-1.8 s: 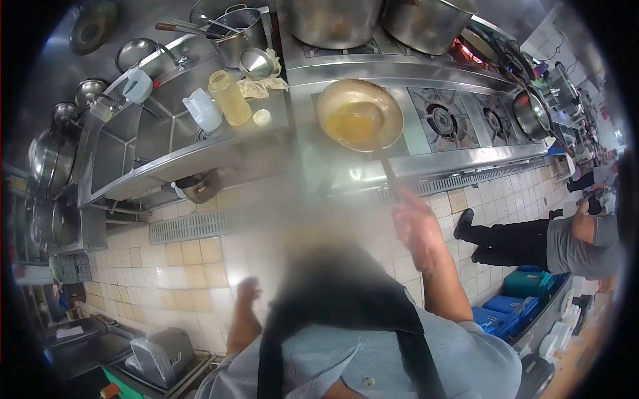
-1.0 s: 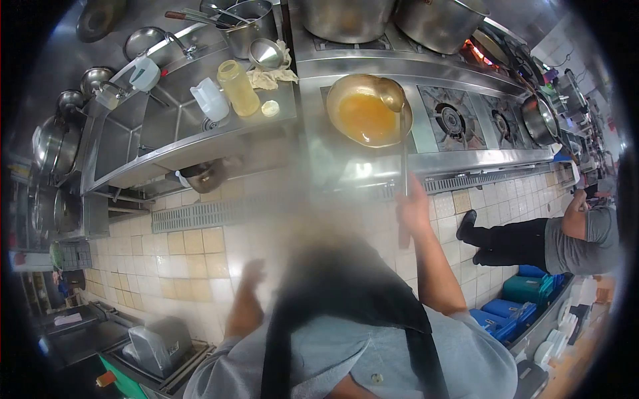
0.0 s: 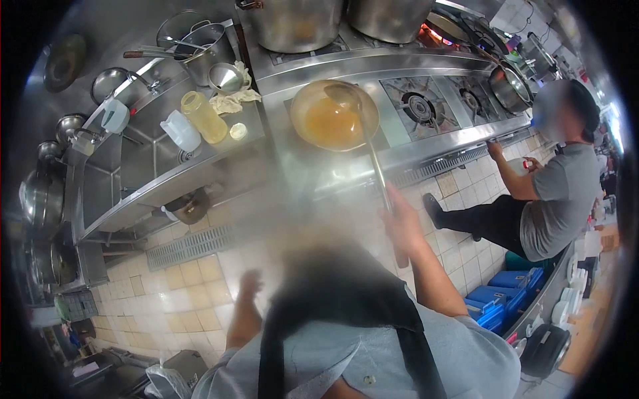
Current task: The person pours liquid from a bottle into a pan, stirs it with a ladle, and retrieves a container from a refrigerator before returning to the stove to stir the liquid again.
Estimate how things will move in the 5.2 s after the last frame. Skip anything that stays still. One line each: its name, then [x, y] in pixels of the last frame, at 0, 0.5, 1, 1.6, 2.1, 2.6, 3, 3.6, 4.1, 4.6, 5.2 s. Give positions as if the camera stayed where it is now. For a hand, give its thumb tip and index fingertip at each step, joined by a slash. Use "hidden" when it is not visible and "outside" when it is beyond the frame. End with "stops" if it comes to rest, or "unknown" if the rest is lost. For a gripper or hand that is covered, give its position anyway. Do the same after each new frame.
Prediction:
long metal ladle with wooden handle: [375, 163] [364, 160] [362, 162] [363, 164] [363, 163] [362, 163] [362, 163] [362, 163] [362, 163] [363, 163] [373, 166]
left hand: [257, 267]/[258, 268] [258, 279]/[260, 277] [256, 274]/[259, 274] [258, 276]/[261, 273] [259, 277]/[261, 275] [262, 279]/[262, 278] [260, 276]/[261, 277] [259, 278]/[263, 276] [261, 275]/[262, 278] [266, 283]/[262, 278] [261, 280]/[263, 282]
right hand: [385, 206]/[392, 177] [379, 211]/[380, 185] [375, 208]/[382, 181] [375, 213]/[384, 185] [374, 213]/[384, 186] [374, 212]/[383, 186] [373, 214]/[382, 188] [372, 213]/[382, 187] [371, 211]/[381, 185] [371, 212]/[379, 187] [379, 209]/[385, 188]

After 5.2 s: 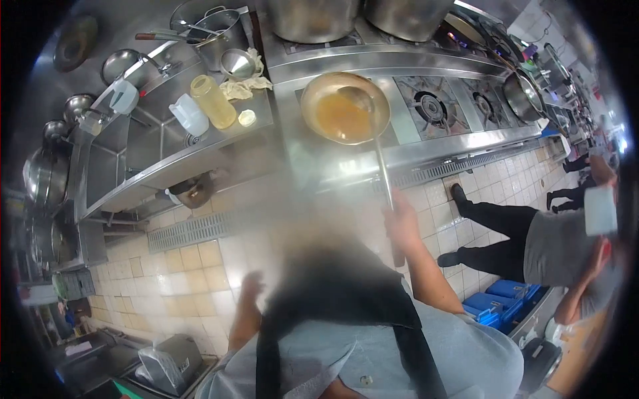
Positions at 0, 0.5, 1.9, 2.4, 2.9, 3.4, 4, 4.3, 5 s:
long metal ladle with wooden handle: [380, 162] [358, 147] [364, 150] [363, 158] [363, 158] [336, 154] [332, 153] [332, 152] [350, 163]
metal funnel: [237, 65] [237, 65] [237, 65] [237, 65] [237, 65] [237, 64] [172, 50] [179, 64] [192, 72]
left hand: [260, 269]/[262, 271] [260, 270]/[258, 269] [250, 273]/[249, 273] [216, 208]/[211, 202] [189, 90]/[188, 80] [220, 73]/[229, 57] [157, 73]/[154, 66] [163, 88]/[160, 78] [178, 102]/[167, 74]
right hand: [384, 205]/[391, 185] [374, 165]/[366, 166] [366, 184]/[372, 165] [368, 203]/[373, 179] [363, 203]/[373, 185] [323, 196]/[341, 177] [318, 195]/[338, 175] [318, 193]/[338, 172] [339, 203]/[354, 192]

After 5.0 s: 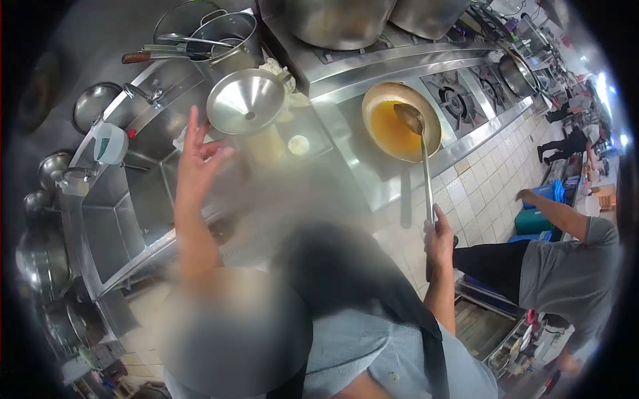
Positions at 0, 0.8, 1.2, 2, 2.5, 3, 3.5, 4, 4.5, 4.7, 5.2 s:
long metal ladle with wooden handle: [427, 182] [432, 185] [458, 199] [443, 162] [468, 164] [454, 167] [472, 154] [470, 173] [457, 171] [446, 158] [458, 175]
left hand: [230, 147]/[197, 107] [293, 288]/[279, 277] [275, 303]/[264, 295] [377, 238]/[363, 225] [402, 214]/[396, 200] [384, 209]/[375, 199] [383, 209]/[372, 199] [387, 213]/[380, 199] [407, 220]/[403, 202] [392, 221]/[384, 206] [361, 208]/[351, 200]
right hand: [427, 222]/[434, 207] [454, 208]/[443, 199] [453, 232]/[458, 209] [455, 184]/[450, 166] [478, 190]/[472, 171] [472, 184]/[461, 169] [483, 176]/[480, 157] [480, 198]/[473, 181] [468, 191]/[462, 176] [455, 181]/[450, 165] [478, 206]/[469, 189]

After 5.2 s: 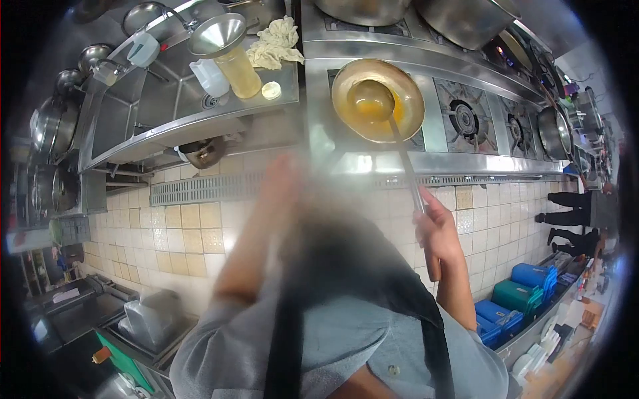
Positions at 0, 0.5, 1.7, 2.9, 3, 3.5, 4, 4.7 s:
long metal ladle with wooden handle: [407, 168] [408, 168] [431, 148] [419, 146] [421, 145] [423, 157] [387, 140] [429, 155]
left hand: [292, 159]/[289, 150] [361, 93]/[347, 75] [204, 325]/[418, 376] [124, 307]/[397, 131] [124, 320]/[397, 137] [250, 179]/[249, 179] [260, 239]/[258, 236] [264, 218]/[262, 221]
right hand: [417, 212]/[419, 191] [426, 230]/[427, 203] [430, 206]/[442, 182] [420, 204]/[432, 179] [421, 204]/[433, 178] [420, 201]/[430, 178] [406, 177]/[402, 163] [423, 200]/[439, 174]

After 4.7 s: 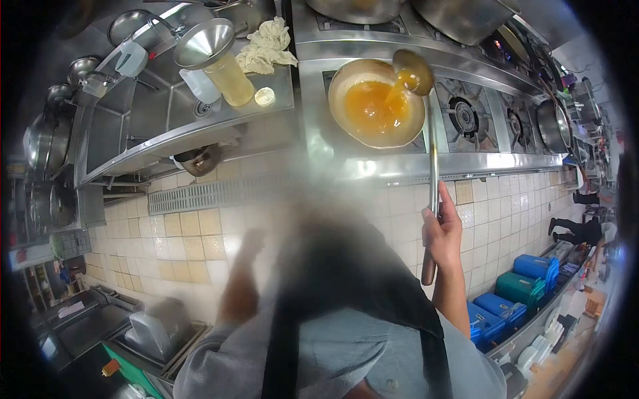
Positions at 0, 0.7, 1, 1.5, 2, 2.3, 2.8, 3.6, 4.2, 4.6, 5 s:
long metal ladle with wooden handle: [433, 165] [437, 173] [429, 165] [412, 175] [425, 169] [419, 169] [413, 167] stops
left hand: [264, 227]/[262, 229] [354, 177]/[355, 180] [347, 183]/[348, 183] [350, 183]/[350, 182] [348, 183]/[349, 180] [330, 200]/[330, 193] [274, 274]/[270, 272] [297, 335]/[295, 332] [323, 345]/[319, 342] [317, 337]/[314, 333] [320, 338]/[316, 335]
right hand: [428, 210]/[443, 182] [427, 210]/[439, 184] [419, 196]/[430, 171] [431, 205]/[422, 190] [421, 201]/[427, 173] [419, 197]/[422, 174] [436, 232]/[435, 224] [389, 233]/[399, 217] [389, 170]/[394, 171] stops

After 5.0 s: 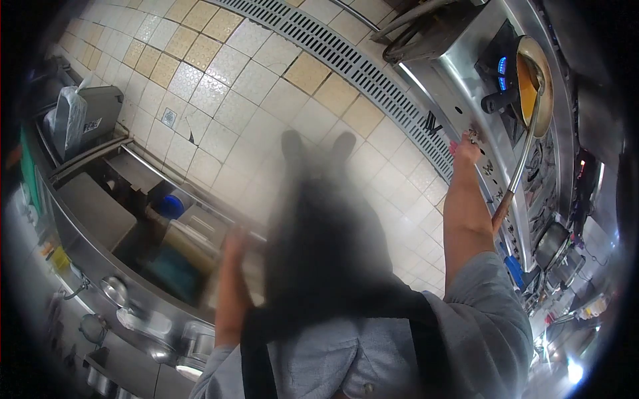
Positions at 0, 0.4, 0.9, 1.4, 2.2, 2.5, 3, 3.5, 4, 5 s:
long metal ladle with wooden handle: [525, 148] [525, 148] [525, 148] [525, 148] [525, 148] [525, 151] [533, 143] [549, 195] [538, 162] [542, 175]
left hand: [246, 225]/[244, 218] [239, 214]/[237, 206] [221, 168]/[220, 166] [262, 129]/[259, 121] [286, 114]/[281, 108] [276, 115]/[272, 108] [272, 119]/[269, 111] [270, 126]/[267, 121] [289, 111]/[285, 107] [297, 107]/[293, 106]
right hand: [465, 128]/[465, 137] [381, 171]/[388, 162] [415, 207]/[421, 199] [422, 214]/[422, 213] [524, 187]/[523, 174] [503, 186]/[520, 176] [527, 166]/[528, 154] [541, 216]/[541, 199] [527, 179]/[533, 169] [525, 203]/[537, 189]

